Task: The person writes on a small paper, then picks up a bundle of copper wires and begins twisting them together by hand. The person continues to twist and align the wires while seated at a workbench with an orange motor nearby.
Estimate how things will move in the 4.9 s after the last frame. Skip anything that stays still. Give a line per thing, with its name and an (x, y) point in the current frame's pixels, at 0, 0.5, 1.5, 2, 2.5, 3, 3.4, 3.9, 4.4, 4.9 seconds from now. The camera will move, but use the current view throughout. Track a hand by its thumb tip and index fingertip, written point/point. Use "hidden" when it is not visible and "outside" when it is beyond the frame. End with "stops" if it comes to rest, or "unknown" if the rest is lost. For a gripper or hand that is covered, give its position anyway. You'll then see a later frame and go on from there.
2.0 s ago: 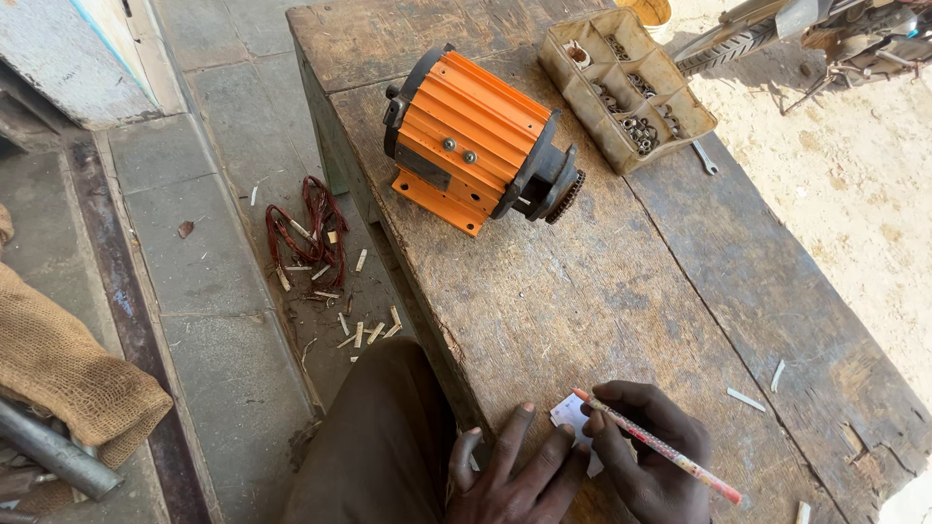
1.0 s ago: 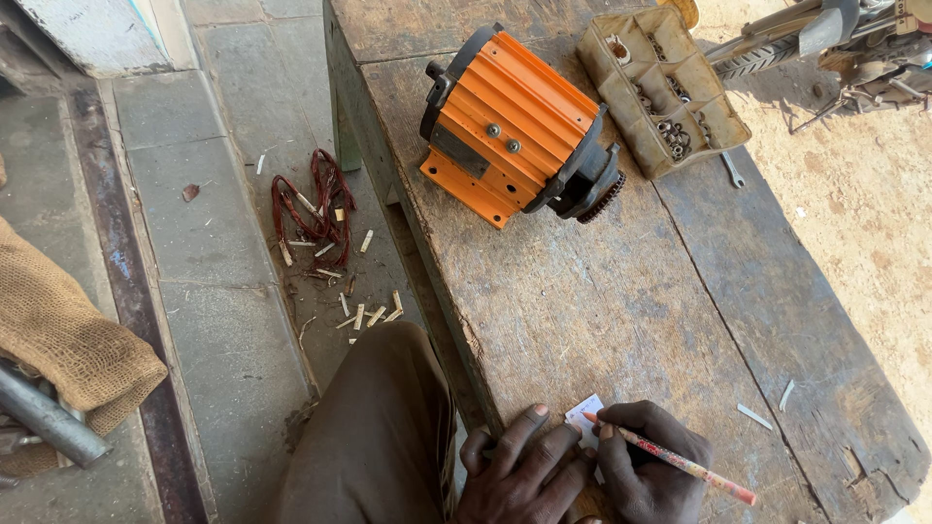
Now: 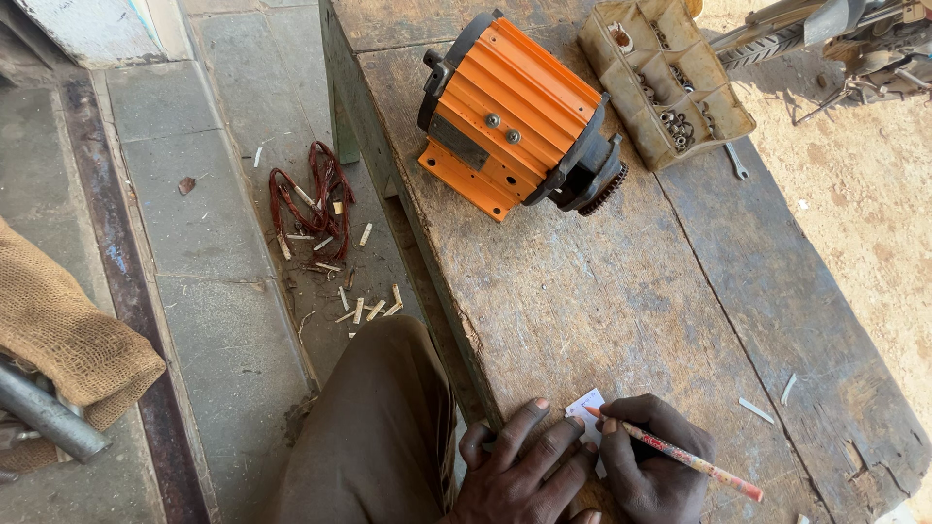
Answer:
orange patterned pen: (674, 451) (669, 453) (675, 452) (674, 451) (674, 451) (674, 452) (677, 449) (702, 450) (666, 469) (670, 465)
right hand: (611, 415)/(607, 412) (605, 419)/(604, 414) (601, 423)/(601, 412) (594, 420)/(597, 411) (595, 419)/(597, 412) (596, 420)/(600, 413) (599, 421)/(602, 412) (632, 419)/(628, 405) (604, 434)/(609, 430) (606, 429)/(613, 426)

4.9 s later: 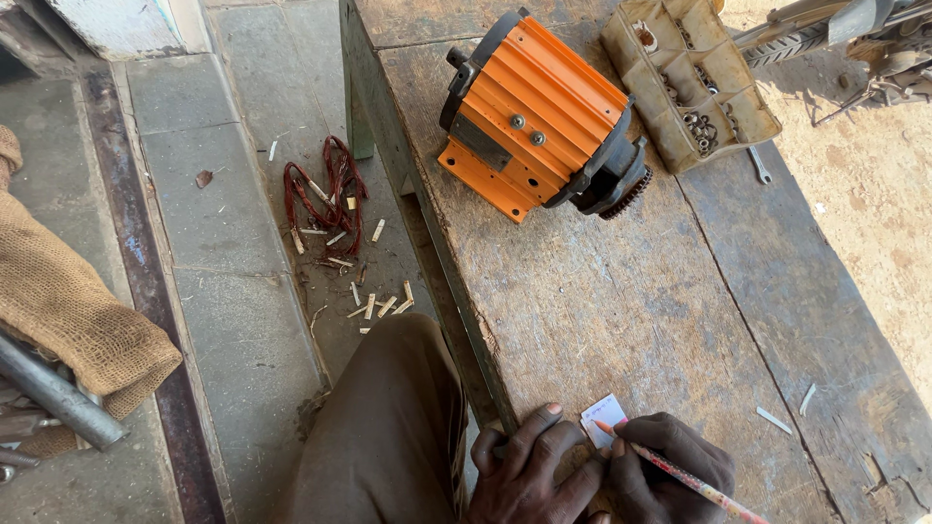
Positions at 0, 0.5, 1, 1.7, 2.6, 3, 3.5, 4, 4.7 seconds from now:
orange patterned pen: (681, 475) (724, 460) (698, 492) (689, 481) (687, 475) (695, 473) (746, 407) (688, 365) (493, 229)
small white and pink paper: (604, 424) (617, 440) (622, 450) (611, 431) (613, 426) (615, 425) (649, 474) (506, 240) (496, 128)
left hand: (609, 500)/(595, 456) (609, 502)/(596, 457) (594, 487)/(597, 454) (594, 489)/(593, 451) (612, 508)/(592, 451) (612, 509)/(592, 453) (609, 508)/(589, 445) (505, 285)/(481, 267) (396, 366)/(383, 346)
right hand: (617, 435)/(624, 433) (660, 422)/(659, 414) (631, 443)/(631, 432) (611, 441)/(616, 433) (612, 439)/(614, 431) (622, 439)/(622, 431) (678, 398)/(650, 400) (633, 385)/(633, 384) (505, 264)/(518, 265)

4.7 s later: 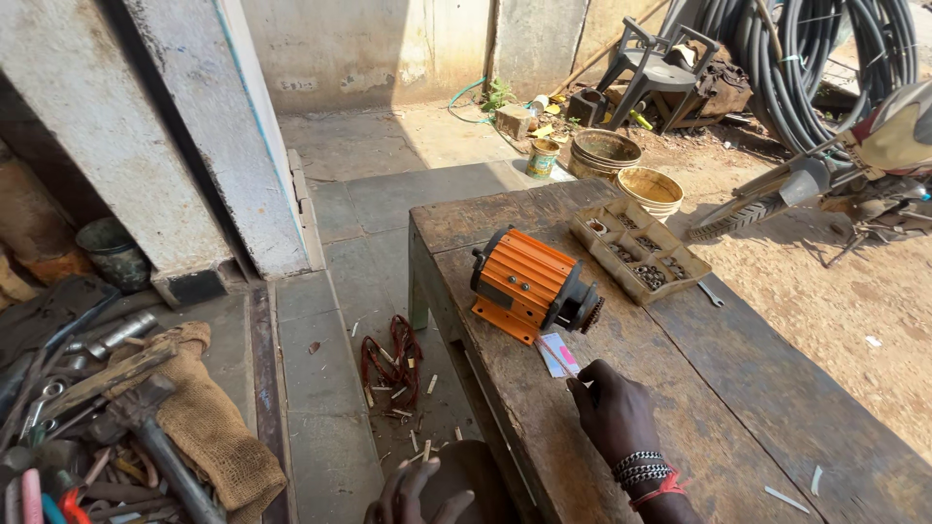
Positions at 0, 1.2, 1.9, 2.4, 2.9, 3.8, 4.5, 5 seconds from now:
orange patterned pen: (561, 361) (632, 399) stops
bundle of copper wires: (406, 360) (406, 360) (405, 303) (502, 406) outside outside outside outside
left hand: (466, 489)/(451, 463) (414, 285)/(397, 276) (399, 301)/(390, 292) (535, 505)/(519, 463) outside outside outside outside

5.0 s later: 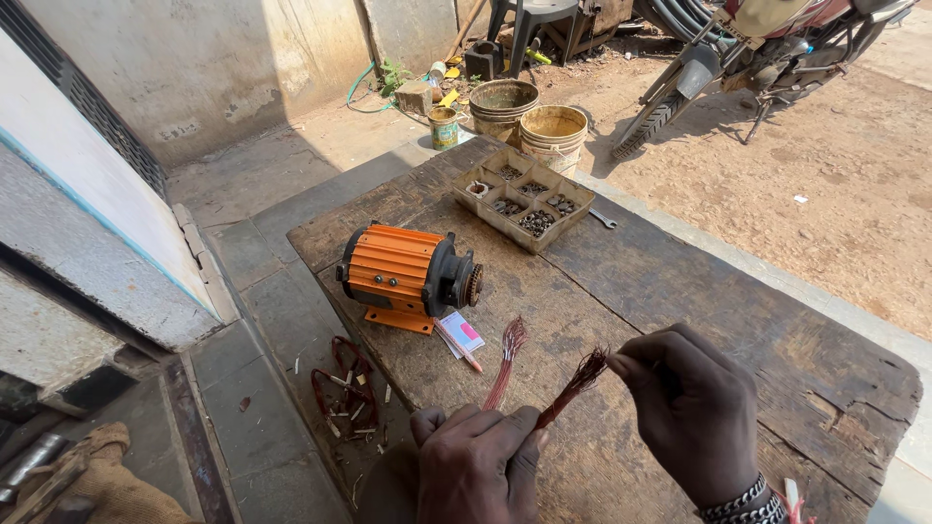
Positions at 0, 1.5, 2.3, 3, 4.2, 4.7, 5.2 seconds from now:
bundle of copper wires: (542, 419) (522, 436) (514, 446) (510, 482) (585, 448) (548, 459) (567, 405)
left hand: (537, 432)/(525, 405) (518, 491)/(529, 503) (501, 500)/(515, 517) (502, 482)/(509, 487) (570, 475)/(585, 483) (584, 460)/(567, 447) (570, 438)/(582, 443)
right hand: (619, 358)/(629, 357) (562, 499)/(561, 491) (561, 513)/(559, 513) (586, 468)/(588, 453) (600, 392)/(574, 384) (562, 376)/(594, 395) (589, 354)/(580, 367)

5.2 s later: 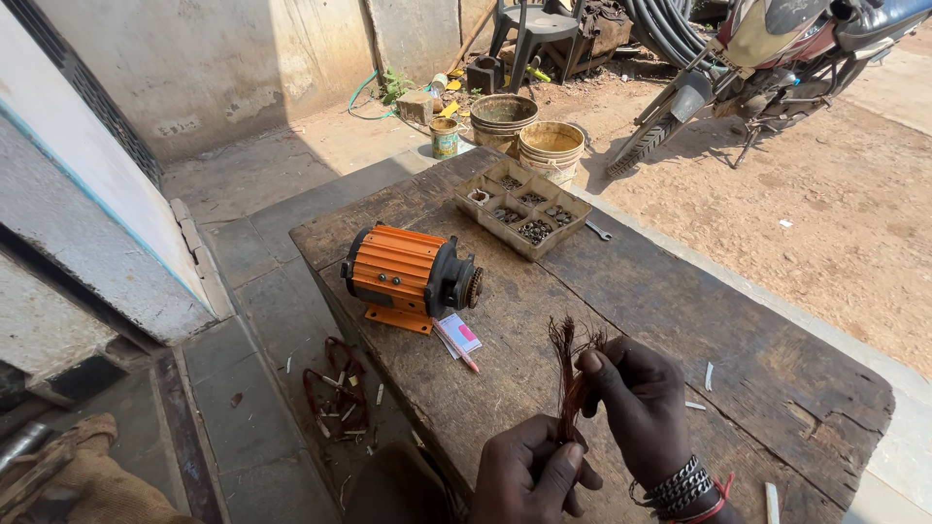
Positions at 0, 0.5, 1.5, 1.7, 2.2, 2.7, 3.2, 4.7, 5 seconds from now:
bundle of copper wires: (568, 408) (561, 440) (565, 417) (567, 437) (572, 458) (566, 470) (597, 514) (610, 495) (624, 456)
left hand: (571, 439)/(582, 445) (572, 478)/(558, 469) (541, 395)/(530, 406) (536, 377)/(550, 397) (545, 388)/(548, 379) (535, 384)/(534, 388) (549, 407)/(527, 421) (607, 381)/(607, 360) (591, 384)/(585, 350)
right hand: (591, 359)/(582, 372) (552, 411)/(567, 414) (547, 413)/(558, 419) (569, 392)/(568, 400) (558, 401)/(556, 395) (542, 409)/(555, 408) (552, 414)/(556, 409) (593, 414)/(588, 401) (620, 385)/(618, 381)

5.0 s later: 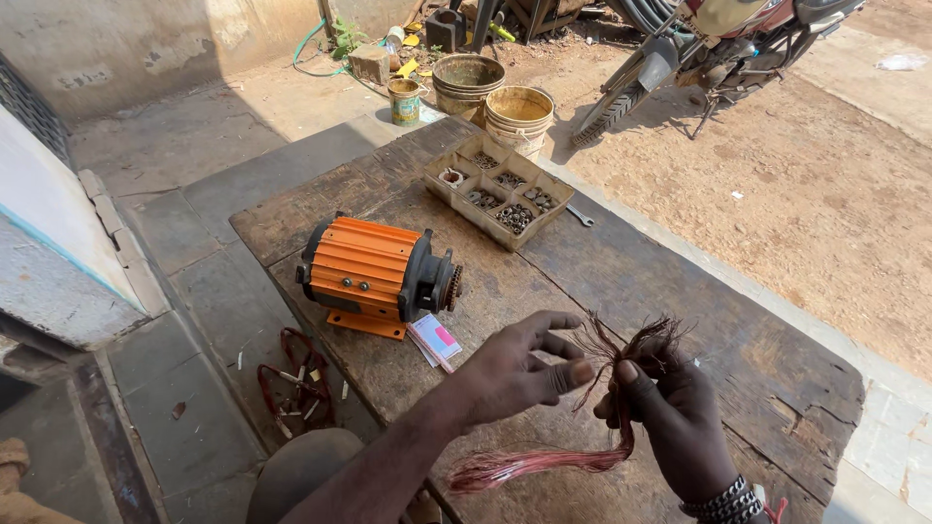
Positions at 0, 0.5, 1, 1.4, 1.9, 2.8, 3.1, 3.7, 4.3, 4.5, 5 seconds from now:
bundle of copper wires: (623, 444) (615, 412) (609, 409) (582, 409) (552, 414) (553, 425) (566, 417) (567, 404) (568, 389) (565, 392) (557, 390)
left hand: (594, 374)/(582, 333) (517, 330)/(514, 334) (605, 401)/(602, 399) (567, 375)/(571, 388) (565, 352)/(562, 367) (548, 358)/(545, 355) (545, 347)/(543, 348) (467, 306)/(463, 273) (534, 419)/(516, 391) (524, 359)/(524, 344) (508, 342)/(511, 331)
right hand: (619, 370)/(615, 363) (608, 399)/(607, 398) (608, 396)/(616, 397) (575, 414)/(587, 422) (547, 397)/(563, 409) (553, 381)/(558, 374) (568, 365)/(571, 356) (583, 354)/(591, 352) (608, 345)/(615, 346) (598, 348)/(598, 347) (583, 352)/(578, 347)

